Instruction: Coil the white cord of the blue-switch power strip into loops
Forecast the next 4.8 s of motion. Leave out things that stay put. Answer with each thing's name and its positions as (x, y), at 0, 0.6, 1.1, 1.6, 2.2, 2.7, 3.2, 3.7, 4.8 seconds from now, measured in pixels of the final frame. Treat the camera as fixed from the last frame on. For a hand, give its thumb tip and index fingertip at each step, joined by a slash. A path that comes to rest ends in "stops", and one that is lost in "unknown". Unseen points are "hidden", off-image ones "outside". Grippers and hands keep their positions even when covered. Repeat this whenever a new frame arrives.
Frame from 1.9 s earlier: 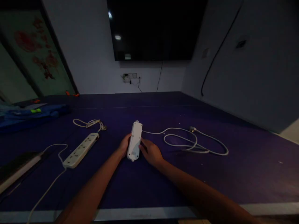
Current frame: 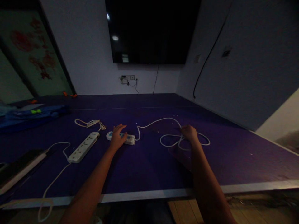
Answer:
white power cord with plug: (181, 136) (152, 123) (131, 112) (133, 131) (149, 130) (148, 132) (136, 142) (136, 138) (142, 118)
left hand: (126, 133)/(127, 127) (144, 110)/(142, 108) (91, 104)/(93, 111) (88, 108)/(89, 112) (148, 116)/(147, 111) (137, 105)/(137, 115) (118, 103)/(119, 107) (108, 103)/(115, 102) (126, 100)/(125, 97)
right hand: (180, 128)/(180, 127) (150, 113)/(146, 99) (155, 119)/(151, 117) (167, 106)/(162, 108) (168, 94)/(149, 92) (143, 112)/(142, 110) (141, 111)/(139, 113) (149, 127)/(141, 115) (147, 101)/(146, 107)

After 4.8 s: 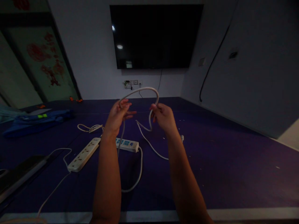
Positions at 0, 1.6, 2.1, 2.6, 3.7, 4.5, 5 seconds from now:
white power strip with blue switches: (126, 144) (126, 144) (126, 144) (125, 146) (141, 132) (185, 133) (183, 134)
white power cord with plug: (145, 124) (112, 118) (103, 118) (97, 140) (96, 147) (102, 122) (103, 120)
right hand: (151, 104)/(149, 112) (146, 127)/(149, 134) (126, 124)/(129, 133) (120, 147)/(118, 143) (145, 142)/(143, 131) (173, 130)/(177, 123) (133, 131)/(131, 126)

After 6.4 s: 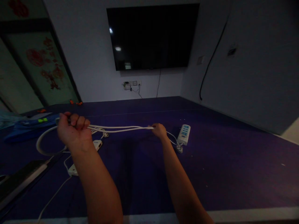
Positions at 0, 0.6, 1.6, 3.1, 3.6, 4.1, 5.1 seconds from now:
white power cord with plug: (103, 129) (116, 142) (142, 144) (150, 132) (142, 125) (138, 122) (132, 115)
left hand: (64, 114)/(69, 116) (110, 117)/(112, 122) (136, 123)/(139, 119) (148, 115)/(148, 109) (133, 115)/(133, 109) unknown
right hand: (150, 128)/(151, 129) (157, 119)/(160, 128) (172, 104)/(168, 115) unknown

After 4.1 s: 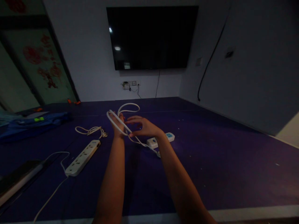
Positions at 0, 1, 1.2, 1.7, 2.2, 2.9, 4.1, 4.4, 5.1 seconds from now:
white power cord with plug: (137, 122) (131, 115) (132, 116) (131, 113) (146, 109) (143, 95) (145, 117) (149, 114) (146, 107)
right hand: (130, 137)/(124, 125) (139, 112)/(140, 119) (141, 113)/(141, 118) (137, 114)/(137, 117) (154, 108)/(153, 111) (157, 109)/(156, 111) (144, 112)/(145, 109) (149, 110)/(151, 106) (144, 114)/(144, 109)

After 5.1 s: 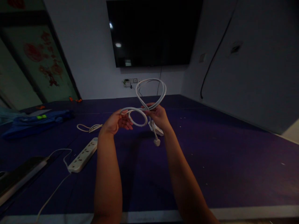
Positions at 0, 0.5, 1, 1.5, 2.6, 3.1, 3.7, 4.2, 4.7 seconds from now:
white power cord with plug: (147, 105) (137, 99) (141, 100) (136, 100) (133, 106) (139, 111) (142, 118) (140, 124) (139, 127)
left hand: (128, 111)/(131, 120) (120, 100)/(128, 107) (126, 101)/(131, 105) (128, 102)/(123, 110) (128, 108)/(122, 108) (133, 113)/(128, 109) (138, 118)/(134, 113) (137, 121)/(133, 115) (136, 117)/(136, 113)
right hand: (145, 111)/(146, 107) (136, 117)/(134, 113) (137, 115)/(136, 111) (135, 118)/(132, 114) (132, 128)/(129, 120) (166, 102)/(147, 103) (147, 106)/(142, 104) (143, 111)/(144, 113) (139, 113)/(141, 116)

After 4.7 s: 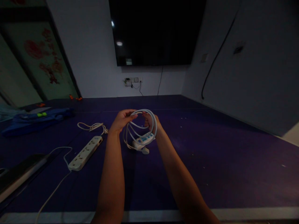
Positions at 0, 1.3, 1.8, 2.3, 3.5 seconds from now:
white power strip with blue switches: (144, 140) (144, 140) (144, 140) (144, 140) (145, 131)
white power cord with plug: (141, 126) (138, 120) (141, 118) (139, 118) (90, 115)
left hand: (139, 116)/(138, 113) (137, 127)/(134, 124) (134, 125)/(130, 125) (132, 125)/(130, 126) (94, 114)/(96, 118)
right hand: (141, 112)/(143, 116) (172, 96)/(169, 103) (183, 92)/(179, 100) (174, 93)/(173, 101) (135, 141)/(133, 136)

